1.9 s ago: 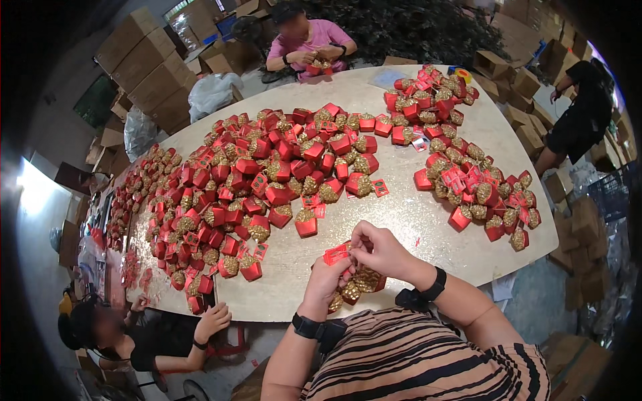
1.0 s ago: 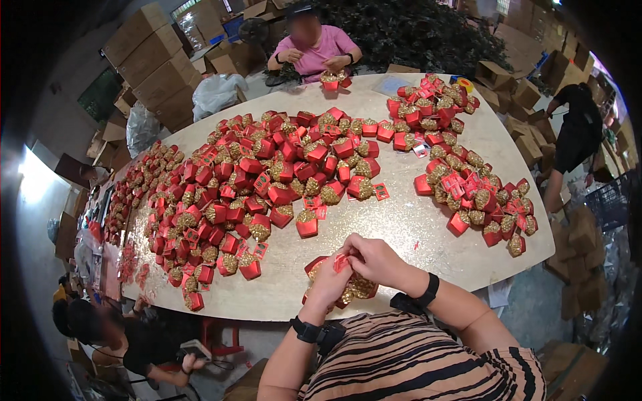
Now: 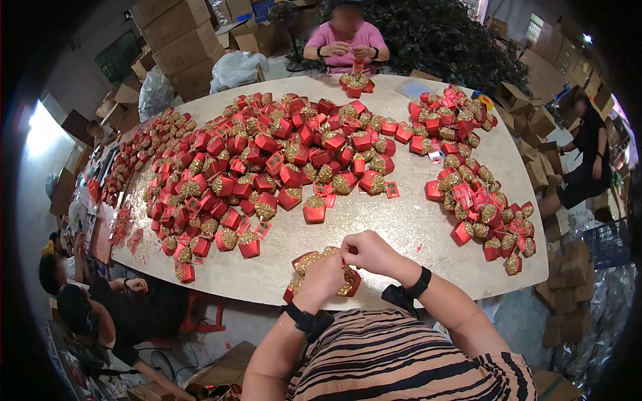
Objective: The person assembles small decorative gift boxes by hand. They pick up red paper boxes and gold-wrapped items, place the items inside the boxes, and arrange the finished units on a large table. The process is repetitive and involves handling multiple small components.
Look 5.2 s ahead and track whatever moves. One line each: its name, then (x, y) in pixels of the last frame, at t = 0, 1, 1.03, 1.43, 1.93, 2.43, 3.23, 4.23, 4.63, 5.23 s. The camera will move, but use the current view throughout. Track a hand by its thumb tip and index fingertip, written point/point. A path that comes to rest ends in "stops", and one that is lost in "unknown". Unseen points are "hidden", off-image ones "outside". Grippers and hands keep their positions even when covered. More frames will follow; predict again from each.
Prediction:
bunch of red and gold ornaments: (323, 275) (330, 258) (331, 258) (330, 254) (331, 256) (334, 258) (328, 257) (328, 256) (328, 255) (337, 253)
left hand: (341, 267)/(338, 265) (328, 241)/(329, 240) (326, 241)/(327, 241) (315, 243)/(312, 241) (323, 241)/(324, 245) (328, 230)/(331, 233) (335, 236)/(338, 241) (324, 235)/(332, 233) (340, 240)/(342, 237) (320, 229)/(327, 226)
right hand: (345, 255)/(347, 253) (346, 241)/(350, 242) (350, 241)/(354, 241) (342, 234)/(343, 233) (356, 220)/(358, 218) (341, 233)/(343, 228) (342, 231)/(340, 232) (340, 242)/(342, 241) (338, 226)/(341, 226) (357, 235)/(361, 235)

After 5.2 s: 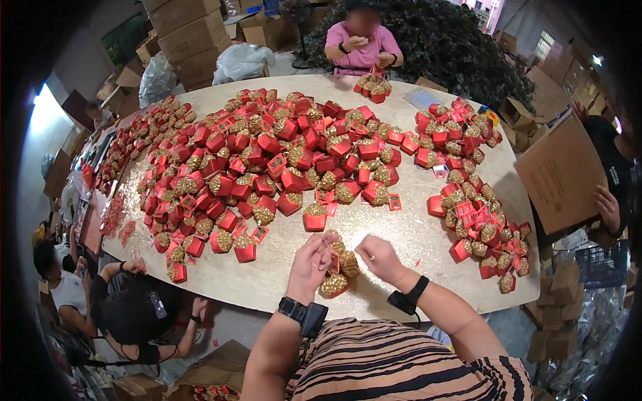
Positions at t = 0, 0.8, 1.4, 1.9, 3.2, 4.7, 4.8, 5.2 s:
bunch of red and gold ornaments: (336, 267) (332, 262) (330, 260) (334, 263) (473, 223) hidden hidden hidden
large heap of red and gold ornaments: (264, 163) (264, 163) (264, 163) (264, 163) (264, 163) (219, 165) (219, 166) (230, 167)
left hand: (320, 241)/(327, 238) (337, 242)/(341, 239) (335, 245)/(339, 243) (338, 254)/(342, 258) (178, 274)/(181, 269) (196, 267)/(168, 254) (198, 266)/(171, 251) (220, 251)/(197, 224)
right hand: (357, 249)/(362, 249) (350, 241)/(340, 240) (353, 247)/(339, 239) (344, 253)/(339, 250) (494, 183)/(493, 186) (191, 211)/(179, 193) (194, 211)/(182, 194) (227, 211)/(219, 192)

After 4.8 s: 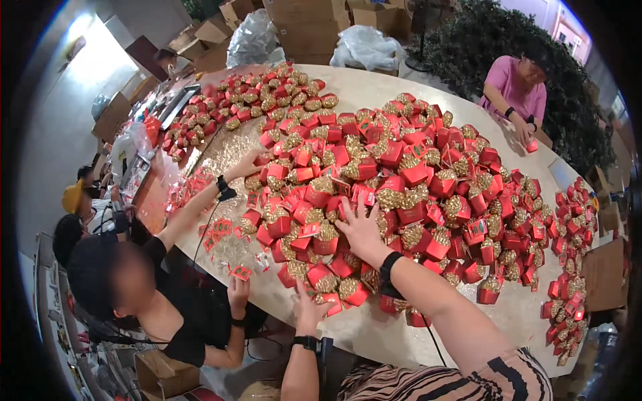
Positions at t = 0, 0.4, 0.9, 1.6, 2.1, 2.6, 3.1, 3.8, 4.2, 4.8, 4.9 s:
large heap of red and gold ornaments: (396, 193) (409, 199) (383, 187) (390, 192) (410, 221) (415, 215) (405, 200) (422, 198) (436, 210) (406, 182) (402, 181)
left hand: (335, 305)/(295, 277) (375, 298)/(351, 259) (308, 235)/(288, 226) (333, 228)/(314, 208) (364, 252)/(354, 228) (348, 304)/(335, 261) (351, 250)/(335, 220) (330, 264)/(315, 223) (371, 299)/(351, 255) (312, 189)/(288, 169) (326, 194)/(308, 172)
right hand: (351, 243)/(340, 217) (399, 256)/(394, 230) (436, 274)/(431, 240) (458, 313)/(457, 290) (378, 336)/(361, 328) (379, 308)/(363, 293) (439, 308)/(432, 285) (450, 356)/(456, 321) (449, 358)/(452, 329) (462, 351)/(467, 321) (464, 348)/(468, 319)

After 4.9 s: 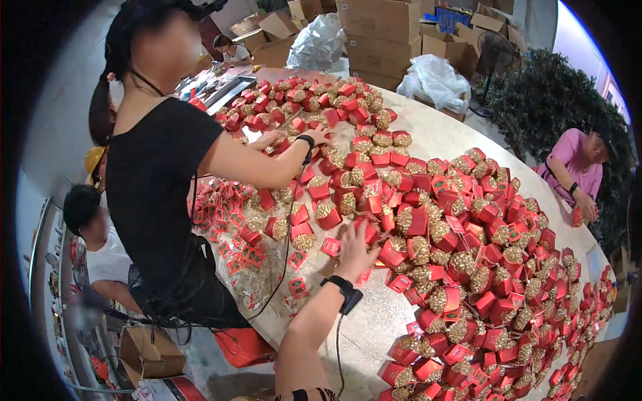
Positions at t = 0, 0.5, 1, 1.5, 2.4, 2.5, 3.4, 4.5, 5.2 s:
large heap of red and gold ornaments: (461, 261) (461, 255) (465, 251) (473, 272) (458, 284) (458, 281) (460, 287) (475, 307) (485, 329)
left hand: (376, 249)/(363, 220) (364, 208)/(346, 177) (391, 218)/(379, 192) (454, 274)/(452, 240) (351, 251)/(339, 225) (367, 245)/(351, 220) (382, 272)/(368, 256) (380, 331)/(373, 294) (385, 395)/(375, 397)
right hand: outside/(473, 400) outside/(473, 398) outside outside/(472, 400) outside/(470, 397) outside/(471, 396) outside/(471, 395) outside outside

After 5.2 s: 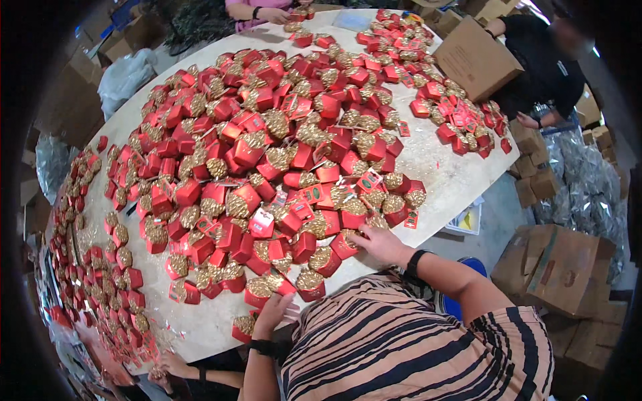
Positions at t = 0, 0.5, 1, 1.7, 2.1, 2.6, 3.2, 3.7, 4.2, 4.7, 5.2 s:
large heap of red and gold ornaments: (266, 170) (290, 153) stops
bunch of red and gold ornaments with tags: hidden hidden hidden (392, 254) (396, 240) (411, 223) (410, 223) (408, 220) (411, 219) (417, 220) (412, 237)
left hand: (289, 294)/(293, 301) (265, 315)/(259, 321) (360, 211)/(373, 214) (372, 229)/(364, 222) (362, 222)/(386, 214) (372, 197)/(392, 189) (374, 199)/(392, 193) (370, 204)/(382, 195) (389, 201)/(389, 197) (406, 204)/(397, 194) (399, 211)/(401, 212)
right hand: (367, 248)/(354, 236) (374, 240)/(368, 218) (405, 265)/(397, 258) (407, 224)/(405, 220) (411, 220)/(405, 214) (407, 217)/(400, 212) (405, 198)/(404, 198) (419, 217)/(417, 216) (426, 209)/(425, 206) (432, 191)/(430, 190) (414, 211)/(413, 207)

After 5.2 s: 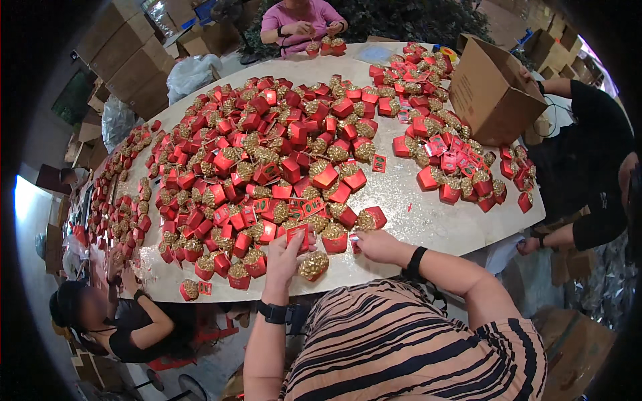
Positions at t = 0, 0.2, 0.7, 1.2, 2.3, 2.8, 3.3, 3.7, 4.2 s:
bunch of red and gold ornaments with tags: (312, 264) (305, 261) (326, 243) (283, 272) (301, 237) (306, 244) (314, 242) (306, 242) (293, 260)
left hand: (301, 233)/(310, 236) (301, 237)/(308, 232) (333, 229)/(331, 216) (273, 243)/(281, 238) (298, 219)/(298, 218) (300, 220)/(299, 217) (295, 222)/(298, 216) (287, 230)/(292, 224) (283, 245)/(286, 239)
right hand: (359, 248)/(362, 244) (363, 253)/(365, 250) (341, 214)/(338, 211) (330, 210)/(325, 207) (324, 205)/(324, 203) (315, 212)/(314, 209) (326, 206)/(318, 200) (312, 205)/(308, 197) (334, 212)/(331, 211)

